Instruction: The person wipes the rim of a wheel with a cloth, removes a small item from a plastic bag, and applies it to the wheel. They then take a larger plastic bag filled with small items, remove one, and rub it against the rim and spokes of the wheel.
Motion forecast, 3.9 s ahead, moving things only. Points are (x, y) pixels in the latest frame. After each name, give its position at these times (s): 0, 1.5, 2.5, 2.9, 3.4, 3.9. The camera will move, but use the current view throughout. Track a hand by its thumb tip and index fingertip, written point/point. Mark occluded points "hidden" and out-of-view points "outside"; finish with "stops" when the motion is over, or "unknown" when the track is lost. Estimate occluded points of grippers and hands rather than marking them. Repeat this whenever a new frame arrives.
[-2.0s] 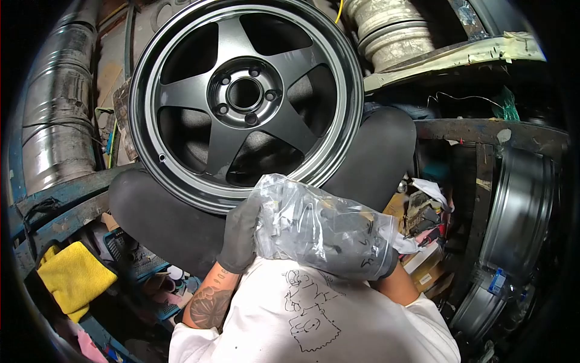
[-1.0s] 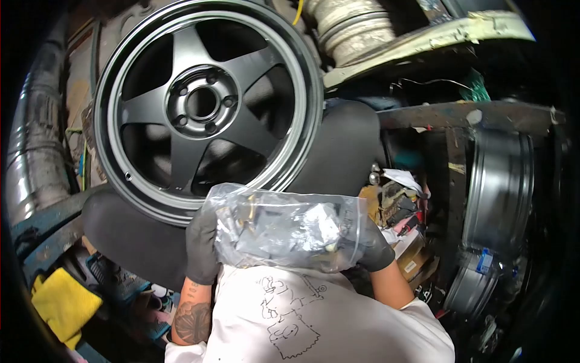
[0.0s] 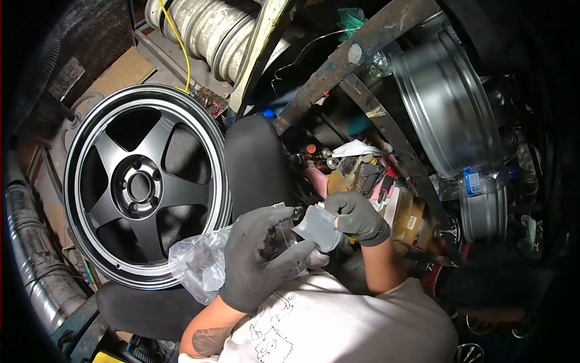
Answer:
clear plastic bag of small items: (208, 260) (234, 259) (223, 274) (169, 312) (205, 277) outside
small gray piece of sandpaper: (319, 228) (137, 247) (138, 259) (167, 317) (254, 254) (189, 247)
left hand: (296, 240)/(286, 212) (129, 263)/(133, 246) (131, 273)/(137, 266) (163, 330)/(167, 312) (247, 275)/(246, 259) (156, 350)/(154, 339)
right hand: (332, 223)/(327, 223) (297, 231)/(293, 228) (241, 277)/(232, 270) (212, 357)/(197, 353) (254, 281)/(245, 253) (194, 250)/(194, 242)

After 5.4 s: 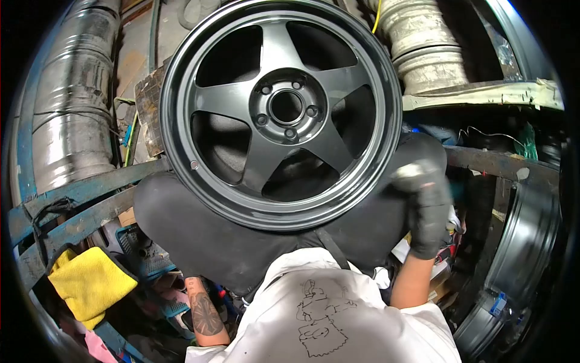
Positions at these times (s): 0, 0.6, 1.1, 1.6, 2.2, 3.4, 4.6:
small gray piece of sandpaper: (405, 180) (454, 192) (361, 201) (317, 213) (292, 220) (290, 221) (320, 212)
left hand: (178, 243)/(176, 240) (129, 210)/(132, 200) (339, 214)/(334, 175) (231, 30)/(235, 23) (202, 36)/(204, 37) (197, 39)/(198, 28) (221, 44)/(221, 37)
right hand: (427, 183)/(418, 162) (448, 196)/(451, 185) (364, 204)/(354, 190) (333, 222)/(317, 209) (310, 229)/(288, 214) (304, 231)/(294, 222) (331, 227)/(314, 205)

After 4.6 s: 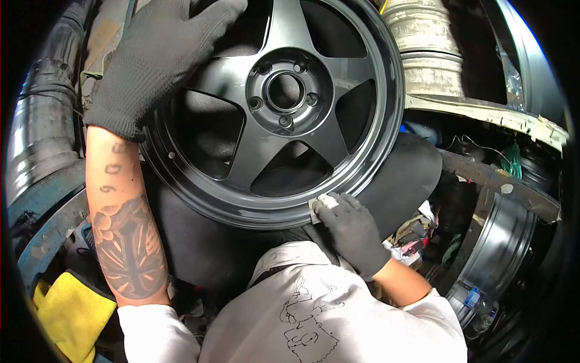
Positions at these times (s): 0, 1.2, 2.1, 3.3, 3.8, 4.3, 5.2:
small gray piece of sandpaper: (314, 211) (326, 192) (275, 220) (277, 220) (265, 219) (347, 182) (334, 192)
left hand: (250, 0)/outside (317, 174)/(307, 167) (257, 45)/(258, 30) (250, 49)/(253, 33) (257, 67)/(258, 67) (283, 248)/(282, 240) (282, 251)/(277, 250)
right hand: (325, 227)/(310, 203) (322, 196)/(299, 181) (279, 231)/(275, 221) (281, 226)/(282, 220) (273, 224)/(260, 205) (340, 191)/(340, 181) (328, 204)/(327, 184)

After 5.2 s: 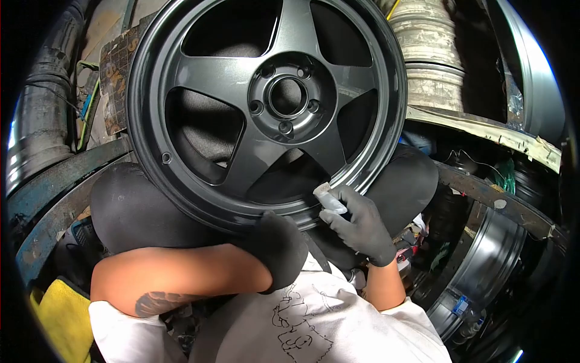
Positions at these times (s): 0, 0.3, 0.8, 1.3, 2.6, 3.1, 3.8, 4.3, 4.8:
small gray piece of sandpaper: (332, 202) (301, 217) (302, 221) (305, 221) hidden hidden hidden hidden (326, 194)
left hand: (277, 259)/(272, 258) (208, 95)/(205, 70) (154, 103)/(152, 84) (157, 101)/(156, 81) (253, 187)/(259, 161) (282, 252)/(285, 234) (280, 253)/(279, 241) (284, 250)/(274, 243) (288, 241)/(267, 235)
right hand: (325, 214)/(325, 194) (318, 229)/(304, 214) (320, 235)/(308, 216) (322, 232)/(309, 219) (308, 252)/(289, 245) (345, 265)/(320, 263) (340, 263)/(317, 259) (338, 263)/(317, 260) (334, 196)/(316, 189)

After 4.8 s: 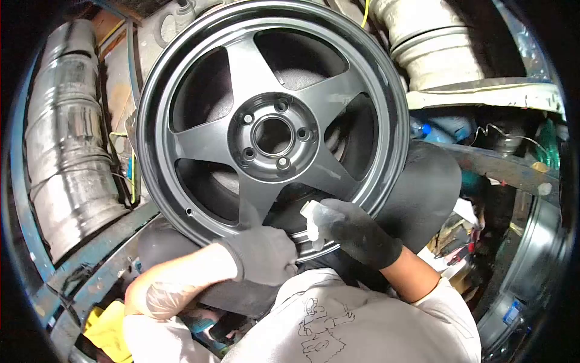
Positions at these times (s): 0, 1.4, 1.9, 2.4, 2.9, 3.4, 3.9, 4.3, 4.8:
small gray piece of sandpaper: (316, 227) (291, 249) (301, 245) (307, 246) (305, 242) (298, 248) (304, 247) (310, 243) (318, 238)
left hand: (293, 270)/(278, 264) (227, 175)/(227, 157) (228, 179)/(228, 160) (227, 178)/(226, 161) (189, 149)/(192, 129) (191, 145)/(193, 128) (199, 153)/(198, 134) (197, 154)/(195, 128) (201, 155)/(204, 133)
right hand: (321, 229)/(308, 222) (310, 256)/(302, 251) (315, 253)/(308, 250) (327, 255)/(311, 249) (325, 252)/(316, 249) (306, 260)/(297, 252) (318, 256)/(303, 251) (288, 274)/(267, 260) (335, 256)/(321, 236)

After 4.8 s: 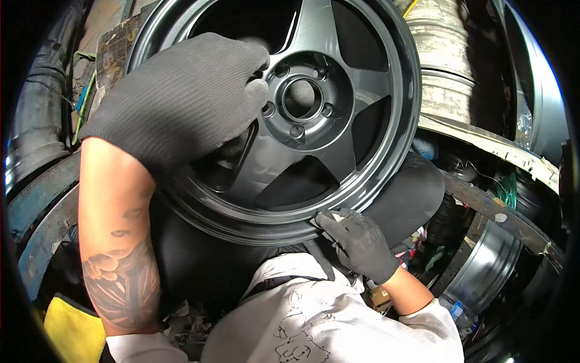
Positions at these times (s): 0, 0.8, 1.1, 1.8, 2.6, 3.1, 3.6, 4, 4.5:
small gray piece of sandpaper: (316, 221) (296, 224) (278, 226) (468, 40) (304, 236) (352, 131) (390, 94) (354, 106) (286, 140)
left hand: (250, 84)/(254, 60) (263, 81)/(269, 51) (252, 74)/(257, 57) (293, 146)/(272, 144) (286, 250)/(276, 240) (288, 250)/(271, 242) (167, 31)/outside (143, 74)/(127, 49) unknown
right hand: (331, 241)/(323, 219) (296, 258)/(295, 223) (288, 251)/(278, 224) (468, 57)/(463, 34) (325, 233)/(321, 225) (351, 183)/(355, 168) (394, 124)/(394, 108) (366, 126)/(343, 110) (282, 164)/(275, 133)

